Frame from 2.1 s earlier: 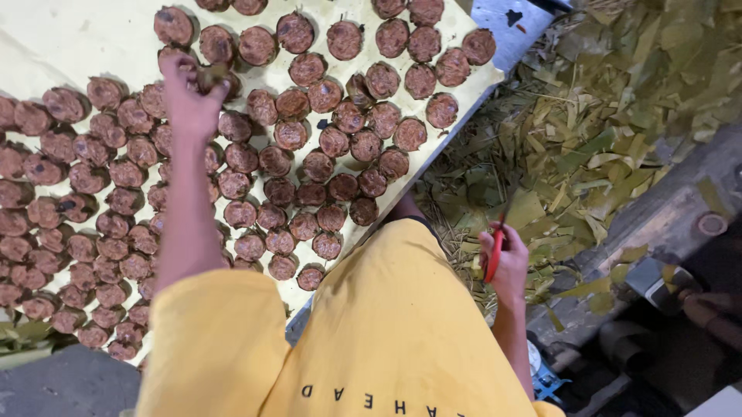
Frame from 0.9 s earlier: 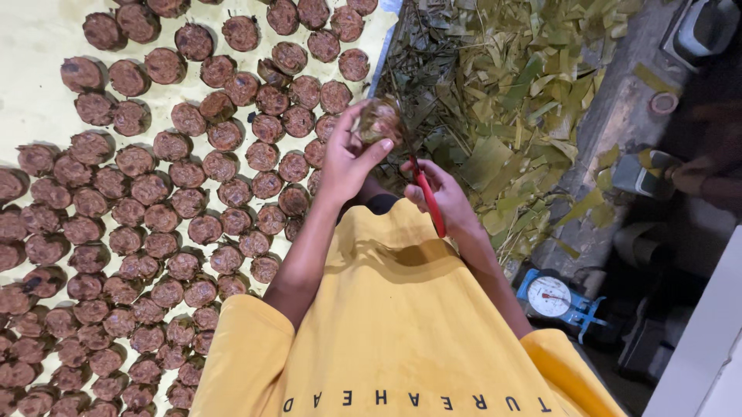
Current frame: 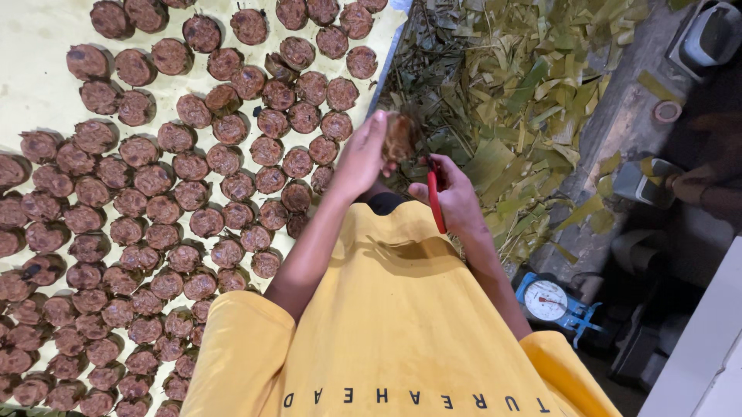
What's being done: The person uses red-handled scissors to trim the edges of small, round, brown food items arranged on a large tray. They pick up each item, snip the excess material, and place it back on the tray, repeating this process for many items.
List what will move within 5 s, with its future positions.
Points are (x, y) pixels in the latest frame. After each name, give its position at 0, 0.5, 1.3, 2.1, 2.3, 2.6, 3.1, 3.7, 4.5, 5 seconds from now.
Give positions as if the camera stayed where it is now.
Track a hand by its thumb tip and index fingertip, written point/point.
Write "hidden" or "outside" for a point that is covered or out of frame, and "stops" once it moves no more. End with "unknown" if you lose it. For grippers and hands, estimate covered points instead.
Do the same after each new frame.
red-handled scissors: (434, 188) (432, 185) (466, 190) (464, 169) (465, 170) (439, 183) (413, 177) (444, 193) (452, 176) (510, 183)
round brown leaf-lined cake: (399, 137) (405, 145) (392, 157) hidden hidden hidden hidden hidden hidden hidden
round brown leaf-lined cake: (137, 108) (137, 108) (137, 108) (139, 123) (133, 118) (207, 102) (370, 122) (387, 135) (384, 162) (151, 99)
left hand: (378, 115)/(390, 113) (387, 107)/(400, 114) (396, 122)/(403, 137) (158, 121)/(129, 133) (154, 116)/(134, 115) (241, 116)/(197, 85) (394, 149)/(358, 94) (362, 113)/(394, 103) (365, 122)/(391, 142) (140, 124)/(118, 117)
right hand: (410, 189)/(422, 164) (416, 191)/(422, 177) (451, 188)/(449, 175) (454, 169)/(452, 168) (451, 171)/(452, 166) (423, 176)/(428, 159) (396, 177)/(394, 168) (422, 202)/(429, 168) (459, 192)/(436, 185) (521, 180)/(496, 177)

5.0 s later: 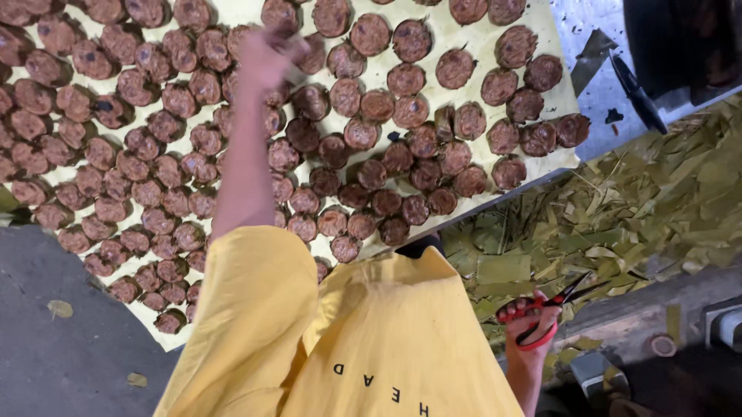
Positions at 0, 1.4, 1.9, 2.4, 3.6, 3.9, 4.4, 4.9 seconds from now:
red-handled scissors: (547, 306) (512, 262) (527, 273) (515, 283) (509, 282) (534, 286) (531, 294) (513, 291)
round brown leaf-lined cake: (243, 43) (564, 223) (570, 229) (340, 85) (343, 45) (343, 45) hidden hidden
round brown leaf-lined cake: hidden hidden hidden hidden (526, 166) (557, 233) (509, 229) (332, 79)
left hand: (296, 45)/(281, 25) (523, 231)/(527, 178) (524, 193)/(536, 196) (346, 89)/(348, 83) (516, 185)/(516, 137) (557, 261)/(562, 206) (510, 206)/(522, 207) (339, 77)/(331, 73)
right hand: (560, 311)/(536, 292) (505, 259)/(497, 250) (513, 272)/(513, 256) (509, 279)/(509, 269) (499, 268)/(517, 251) (527, 275)/(523, 264) (515, 279)/(537, 262) (480, 279)/(486, 274)

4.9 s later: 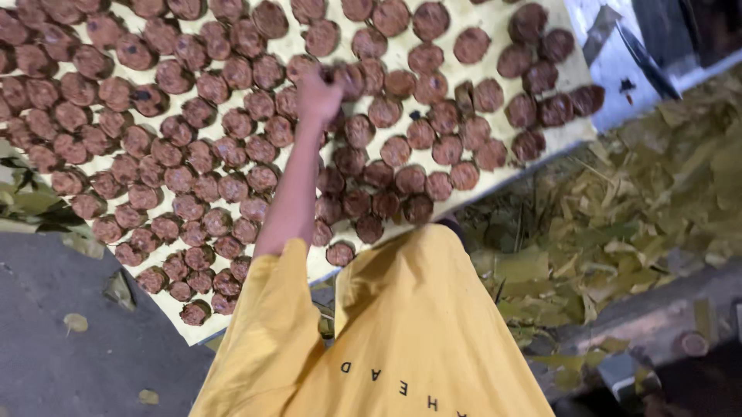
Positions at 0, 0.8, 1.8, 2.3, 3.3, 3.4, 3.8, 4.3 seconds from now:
red-handled scissors: (523, 284) (505, 284) (505, 290) (506, 294) (513, 276) (514, 277) (525, 276) (518, 276)
round brown leaf-lined cake: hidden hidden hidden (356, 121) (528, 221) (529, 222) (520, 223) (503, 234)
right hand: (490, 274)/(497, 269) (491, 290)/(494, 297) (489, 305)/(490, 316) (497, 286)/(498, 288) (504, 267)/(496, 254) (508, 267)/(496, 258) (515, 273)/(512, 257) (496, 284)/(516, 256)

